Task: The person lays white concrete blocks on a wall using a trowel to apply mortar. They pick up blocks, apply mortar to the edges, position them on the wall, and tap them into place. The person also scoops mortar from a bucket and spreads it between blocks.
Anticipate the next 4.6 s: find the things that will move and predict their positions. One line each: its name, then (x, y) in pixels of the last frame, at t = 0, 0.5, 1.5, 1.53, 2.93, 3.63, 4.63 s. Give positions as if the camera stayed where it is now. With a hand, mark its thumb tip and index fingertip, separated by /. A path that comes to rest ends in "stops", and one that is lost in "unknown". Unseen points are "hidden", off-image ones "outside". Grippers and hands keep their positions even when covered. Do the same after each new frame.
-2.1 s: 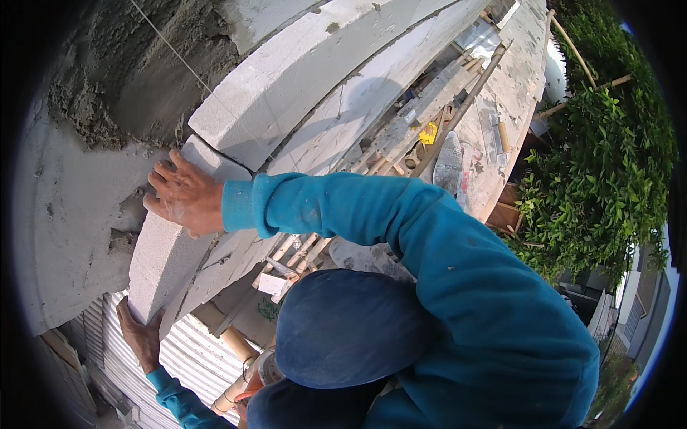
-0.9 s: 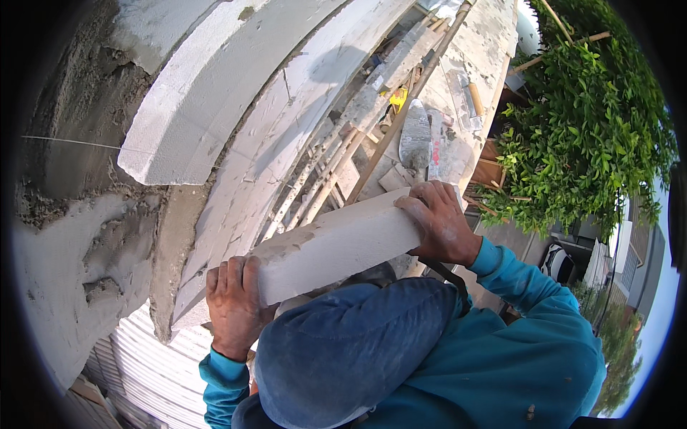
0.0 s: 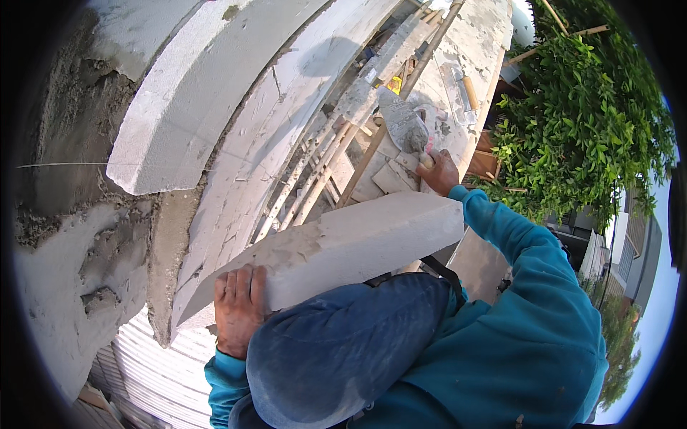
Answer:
white tapered concrete block: (338, 247) (332, 249) (282, 255) (284, 252) (356, 170) (354, 197) (363, 217)
steel trowel with wooden handle: (406, 127) (425, 111) (340, 185) (346, 183) (428, 124) (409, 172) (376, 142)
left hand: (271, 295)/(258, 267) (270, 294)/(260, 265) (276, 258)/(273, 246) (279, 257)/(275, 246) (312, 204)/(298, 162) (303, 205)/(299, 164) (295, 228)/(294, 196)
right hand: (418, 168)/(428, 160) (439, 145)/(449, 138) (403, 235)/(400, 212) (405, 233)/(403, 211) (461, 185)/(459, 150) (440, 237)/(443, 202) (455, 233)/(461, 194)

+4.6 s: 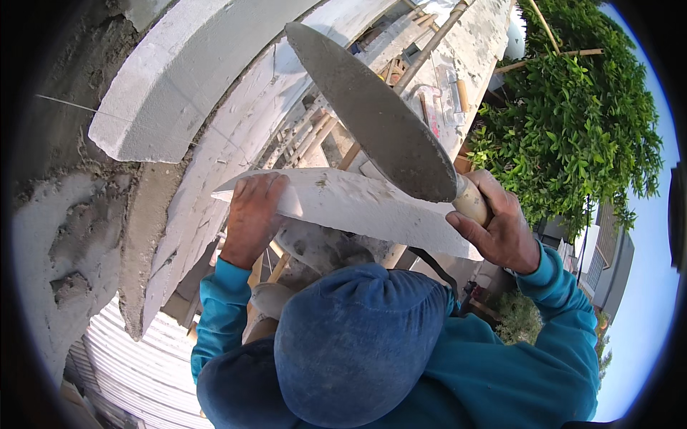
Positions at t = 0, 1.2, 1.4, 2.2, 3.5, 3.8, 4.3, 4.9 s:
steel trowel with wooden handle: (389, 129) (390, 156) (479, 68) (427, 69) (469, 106) (394, 98) (432, 119) (365, 147)
right hand: (454, 225)/(461, 188) (450, 191)/(457, 167) (454, 199)/(462, 161) (454, 189)/(462, 150) (438, 188)/(444, 164) (440, 184)/(447, 159) (433, 188)/(437, 164) (434, 188)/(432, 167)

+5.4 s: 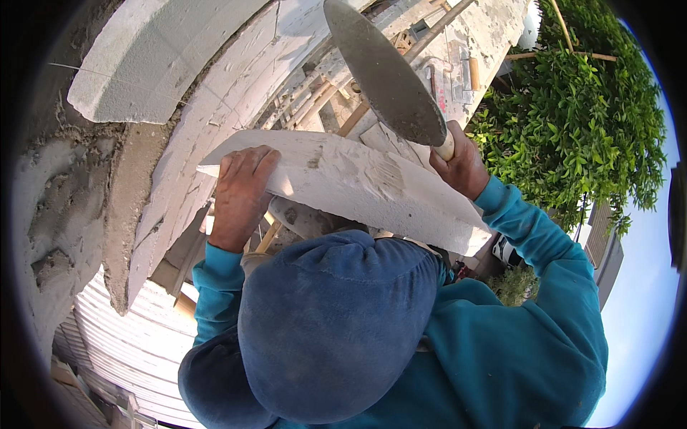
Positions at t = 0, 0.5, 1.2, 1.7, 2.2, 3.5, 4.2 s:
white tapered concrete block: (349, 184) (348, 182) (350, 183) (349, 183) (351, 182) (343, 152) (374, 128)
steel trowel with wooden handle: (393, 86) (377, 140) (375, 125) (379, 108) (379, 135) (362, 130) (460, 101)
left hand: (270, 186)/(275, 153) (269, 183)/(275, 152) (270, 187)/(276, 153) (271, 185)/(276, 152) (268, 186)/(276, 153) (298, 149)/(295, 110) (347, 96)/(363, 79)
right hand: (437, 157)/(442, 139) (435, 160)/(435, 143) (436, 154)/(437, 140) (427, 160)/(430, 143) (434, 160)/(434, 145) (412, 197)/(421, 157) (452, 183)/(472, 156)

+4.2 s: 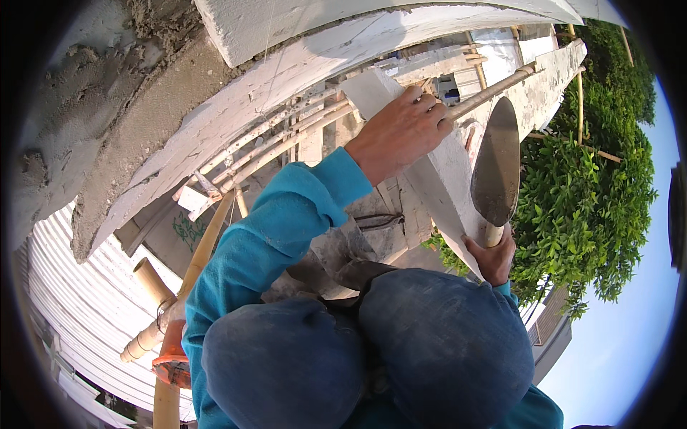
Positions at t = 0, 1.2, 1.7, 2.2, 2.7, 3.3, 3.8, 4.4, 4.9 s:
white tapered concrete block: (435, 172) (365, 141) stops
steel trowel with wooden handle: (496, 172) (530, 85) (243, 16) (144, 384) (178, 366) (188, 377) (142, 320) (167, 93) (209, 109)
left hand: (420, 132)/(442, 124) (245, 216)/(234, 178) (178, 414)/(181, 418) (225, 369)/(219, 361) (228, 373)/(219, 363) (232, 372)/(223, 364) stops
right hand: (465, 239)/(489, 221) (470, 148)/(481, 125) (365, 76)/(343, 37) (119, 345)/(109, 360) (183, 354)/(179, 352) (190, 354)/(183, 350) (161, 282)/(140, 271) (265, 126)/(247, 95) (279, 141)/(256, 107)

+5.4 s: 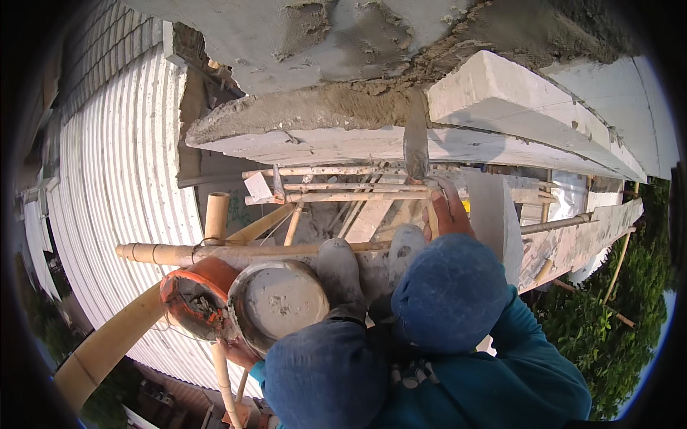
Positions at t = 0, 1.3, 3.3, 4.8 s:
steel trowel with wooden handle: (416, 145) (305, 125) (352, 151) (360, 125)
right hand: (428, 203)/(428, 179) (348, 164)/(342, 139) (394, 172)/(391, 153) (412, 158)/(407, 156)

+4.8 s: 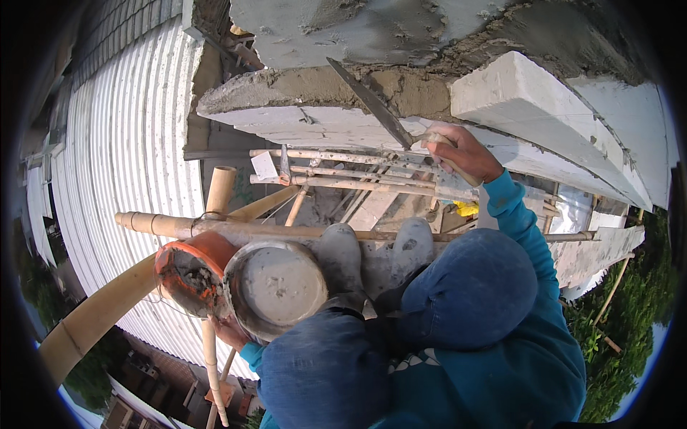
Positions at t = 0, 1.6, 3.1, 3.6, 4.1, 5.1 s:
steel trowel with wooden handle: (380, 110) (436, 161) (249, 115) (279, 132) (433, 122) (319, 125)
right hand: (429, 150)/(424, 147) (433, 191)/(440, 183) (268, 140)/(278, 135) (306, 169)/(316, 156) (441, 172)/(453, 166) (308, 165)/(312, 174)

